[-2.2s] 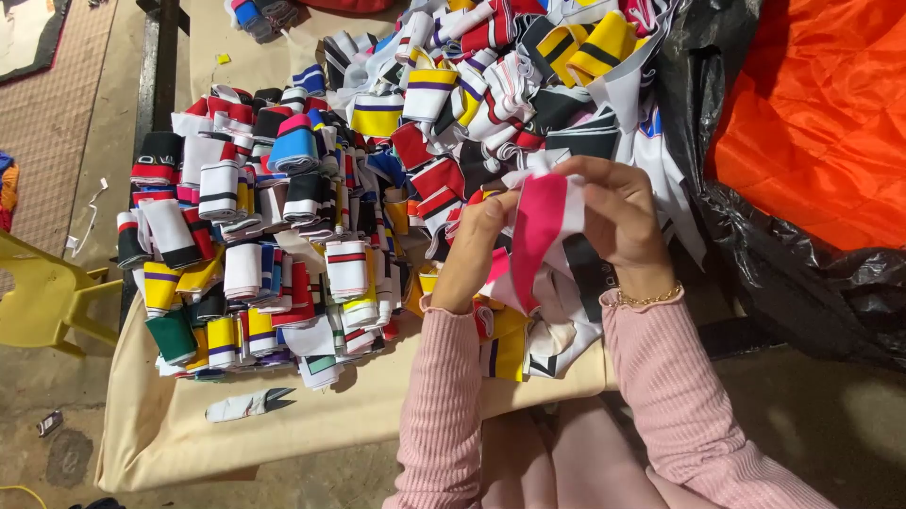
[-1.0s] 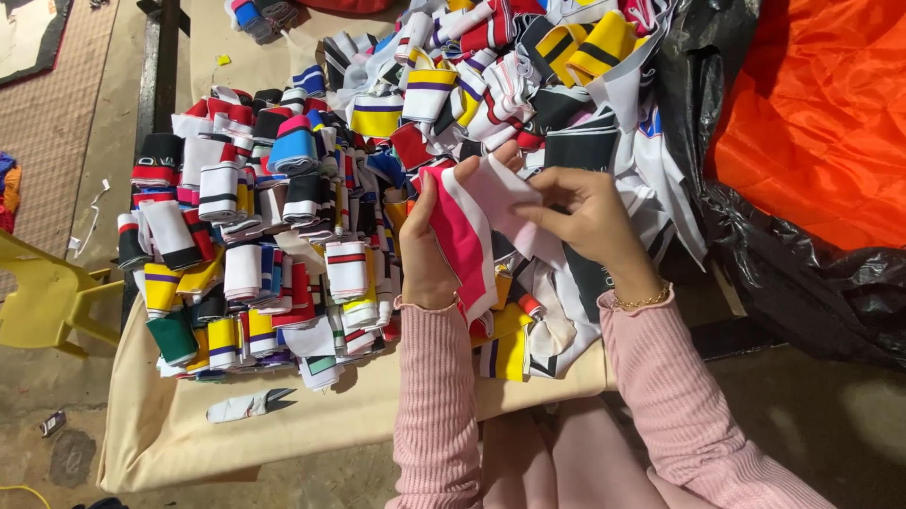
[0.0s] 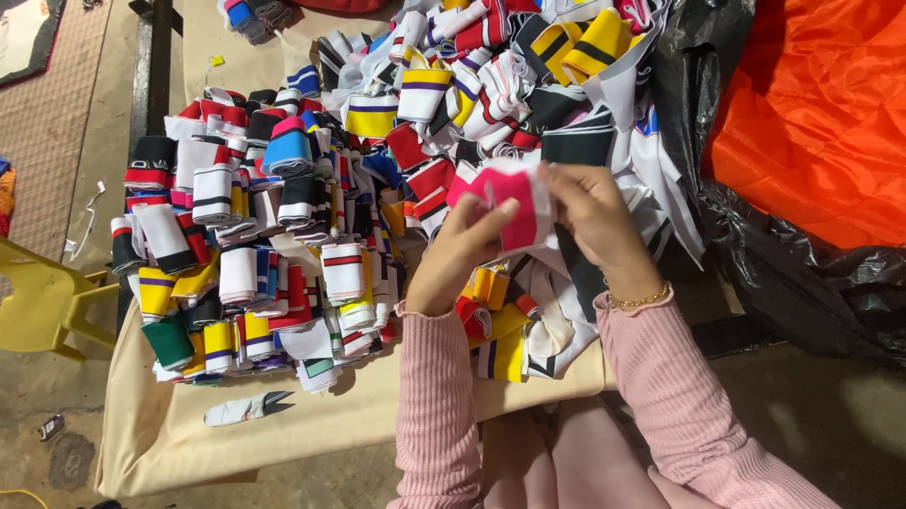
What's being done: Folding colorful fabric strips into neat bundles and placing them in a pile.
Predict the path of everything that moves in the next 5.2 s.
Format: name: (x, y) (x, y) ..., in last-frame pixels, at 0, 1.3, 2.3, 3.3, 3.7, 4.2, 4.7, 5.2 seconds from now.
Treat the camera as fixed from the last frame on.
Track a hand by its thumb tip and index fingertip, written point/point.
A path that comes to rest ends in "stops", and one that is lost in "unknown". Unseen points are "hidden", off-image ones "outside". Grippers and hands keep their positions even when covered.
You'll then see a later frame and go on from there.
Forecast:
pink and white fabric strip: (507, 206) (508, 190) (516, 196) (521, 212) (505, 206) (473, 227) (495, 225) (507, 205)
left hand: (510, 206)/(508, 197) (521, 210)/(515, 206) (517, 213)/(496, 166) (534, 273)/(536, 226) (477, 167)/(482, 177) (436, 165)/(440, 169) (478, 166)/(491, 223) (530, 231)/(526, 226)
right hand: (544, 168)/(527, 191) (523, 194)/(520, 196) (510, 196)/(508, 204) (537, 180)/(546, 132) (522, 206)/(515, 161) (510, 263)/(491, 173) (513, 235)/(504, 158) (530, 186)/(518, 172)

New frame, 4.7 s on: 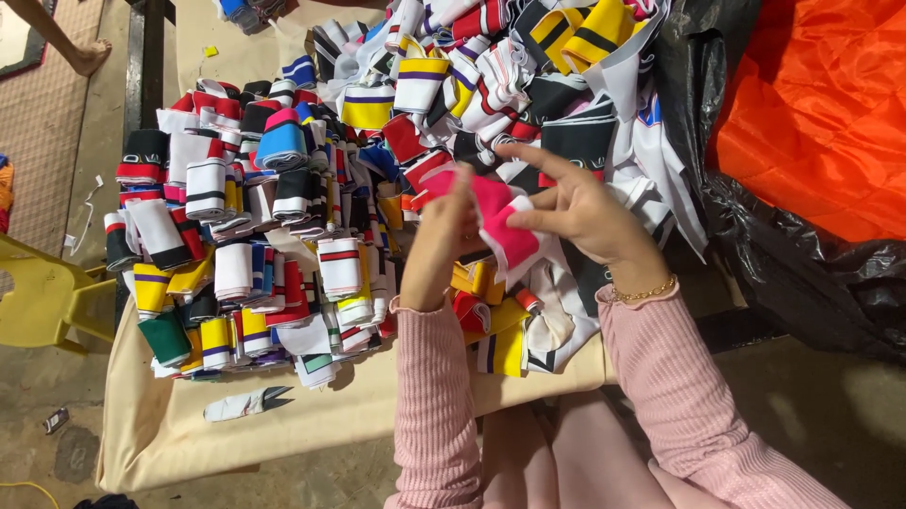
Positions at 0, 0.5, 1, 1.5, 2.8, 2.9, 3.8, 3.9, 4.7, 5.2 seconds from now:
pink and white fabric strip: (493, 218) (505, 198) (516, 196) (524, 206) (535, 236) (535, 236) (544, 258) (542, 248) (526, 241) (528, 256)
left hand: (474, 157)/(488, 216) (528, 224)/(524, 219) (542, 236)/(536, 216) (535, 249)/(537, 240) (535, 228)/(533, 221) (530, 230)/(530, 223) (541, 306)/(529, 314) (555, 262)/(543, 261) (507, 187)/(512, 154) (504, 182)/(493, 146)
right hand: (511, 228)/(501, 148) (528, 177)/(516, 163) (520, 178)/(525, 147) (528, 185)/(521, 158) (538, 169)/(533, 153) (536, 170)/(533, 154) (540, 166)/(546, 140) (535, 167)/(544, 134) (522, 178)/(515, 168) (526, 187)/(521, 182)

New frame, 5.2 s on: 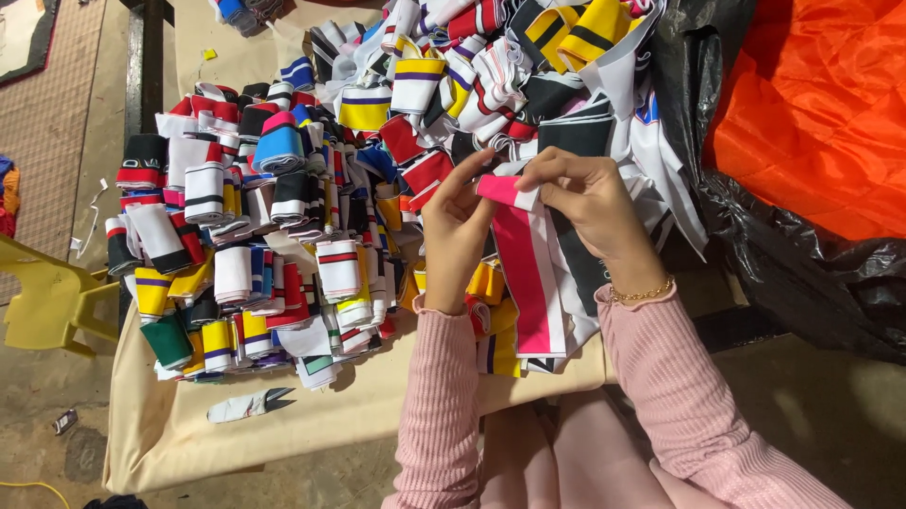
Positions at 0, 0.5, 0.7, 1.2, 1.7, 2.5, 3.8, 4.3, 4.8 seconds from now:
pink and white fabric strip: (527, 257) (525, 258) (526, 259) (523, 256) (526, 245) (528, 248) (523, 231) stops
left hand: (502, 184)/(490, 148) (492, 186)/(502, 167) (491, 187)/(503, 168) (495, 182)/(491, 162) (503, 188)/(503, 176) (495, 192)/(503, 177) (509, 192)/(508, 177) (481, 190)/(496, 181) (484, 181)/(491, 162)
right hand: (524, 188)/(519, 183) (542, 190)/(530, 203) (546, 185)/(528, 204) (527, 175)/(518, 152) (518, 180)/(518, 168) (534, 181)/(528, 174) (518, 183)/(520, 168) (535, 163)/(518, 148) (519, 184)/(514, 177)

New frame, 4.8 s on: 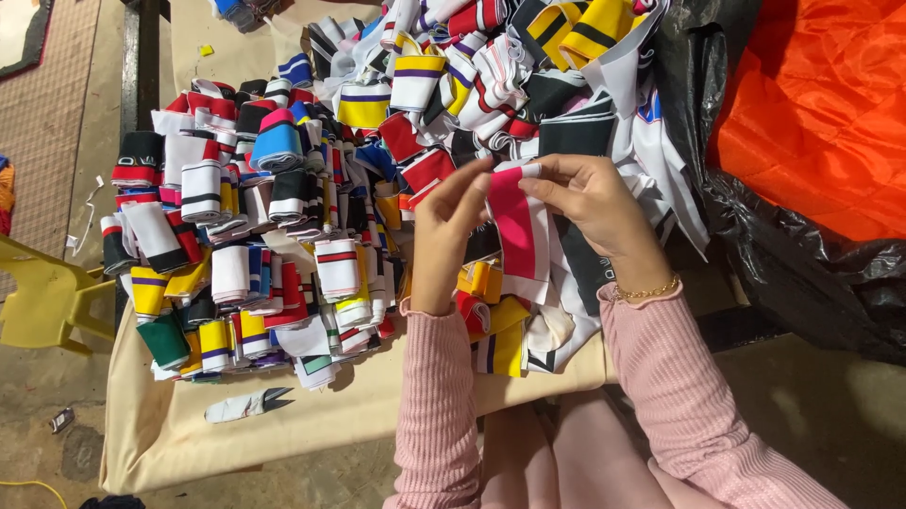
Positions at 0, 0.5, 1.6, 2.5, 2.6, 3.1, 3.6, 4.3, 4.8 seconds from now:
pink and white fabric strip: (518, 226) (513, 216) (511, 202) (514, 198) (513, 198) (511, 193) (513, 180) (499, 202) (354, 178)
left hand: (485, 178)/(491, 158) (511, 190)/(507, 169) (492, 181)/(499, 176) (502, 191)/(503, 170) (495, 193)/(498, 174) (481, 183)/(481, 150) (510, 195)/(506, 174) (498, 191)/(493, 174) (354, 188)/(343, 174)
right hand: (520, 181)/(514, 174) (513, 183)/(511, 174) (520, 183)/(524, 142) (529, 190)/(522, 171) (533, 187)/(520, 176) (517, 194)/(522, 142) (517, 193)/(514, 160) (513, 194)/(509, 182) (514, 180)/(513, 150)

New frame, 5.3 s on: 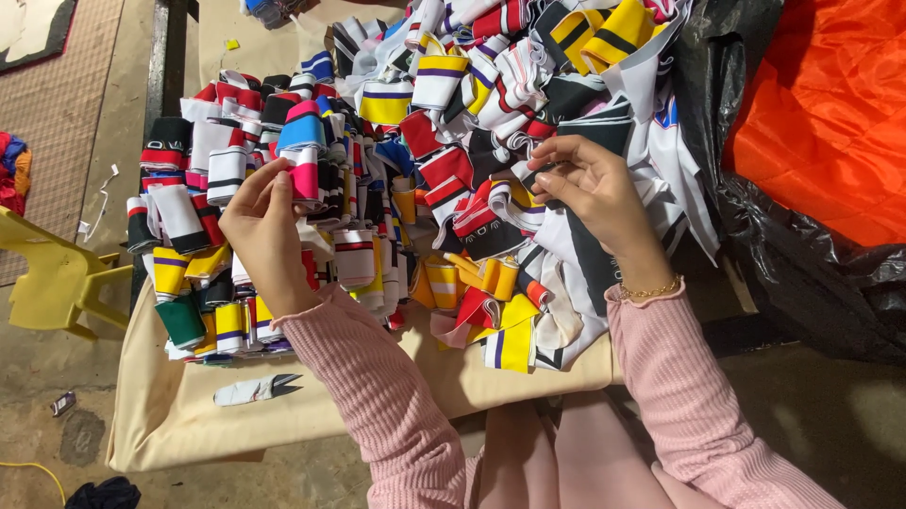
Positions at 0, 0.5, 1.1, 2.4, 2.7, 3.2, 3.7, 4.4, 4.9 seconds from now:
navy fabric strip with orange and red stripes: hidden hidden hidden hidden hidden hidden hidden (495, 189) (552, 189)
left hand: (289, 172)/(284, 159) (301, 177)/(298, 168) (293, 177)/(298, 165) (285, 183)/(286, 167) (301, 185)/(294, 173) (326, 195)/(318, 181) (474, 201)/(469, 199) (483, 159)/(492, 139) (565, 198)/(548, 165)
right hand: (537, 175)/(533, 152) (538, 177)/(532, 155) (536, 176)/(532, 156) (538, 174)/(534, 156) (537, 173)/(533, 155) (537, 173)/(531, 157) (527, 182)/(521, 167) (513, 211)/(514, 149) (601, 133)/(586, 140)

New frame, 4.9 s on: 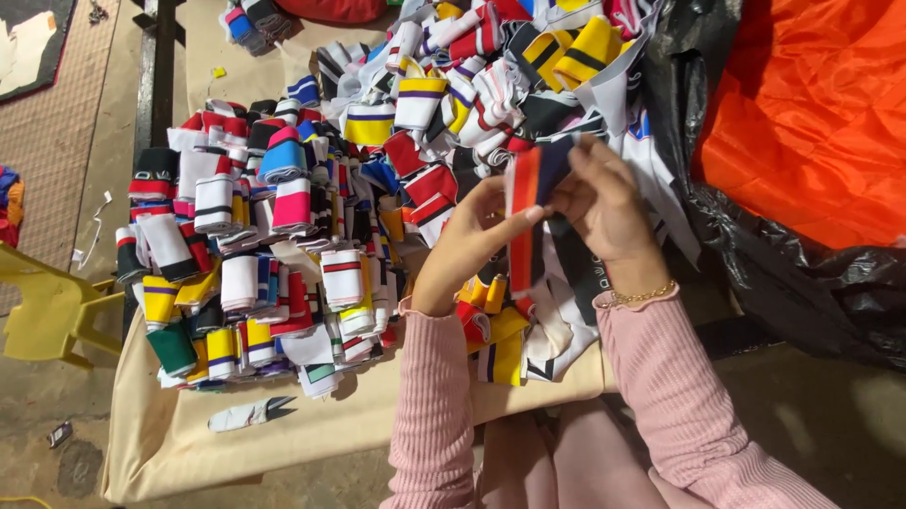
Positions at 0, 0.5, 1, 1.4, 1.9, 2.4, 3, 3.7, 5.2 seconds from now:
navy fabric strip with orange and red stripes: (532, 205) (522, 197) (556, 230) (555, 224) (544, 257) (544, 250) (537, 246) (538, 257) (540, 244)
left hand: (544, 215)/(528, 182) (518, 232)/(526, 240) (536, 301)/(529, 291) (553, 235)/(553, 218) (549, 273)/(532, 272) (544, 207)/(539, 206) (520, 182)/(520, 163) (512, 186)/(520, 162) (515, 193)/(513, 170)
right hand: (577, 149)/(563, 156) (568, 156)/(577, 92) (574, 156)/(566, 110) (574, 159)/(576, 114) (534, 179)/(528, 137) (541, 173)/(544, 103) (535, 175)/(534, 163) (539, 182)/(533, 172) (535, 181)/(539, 161)

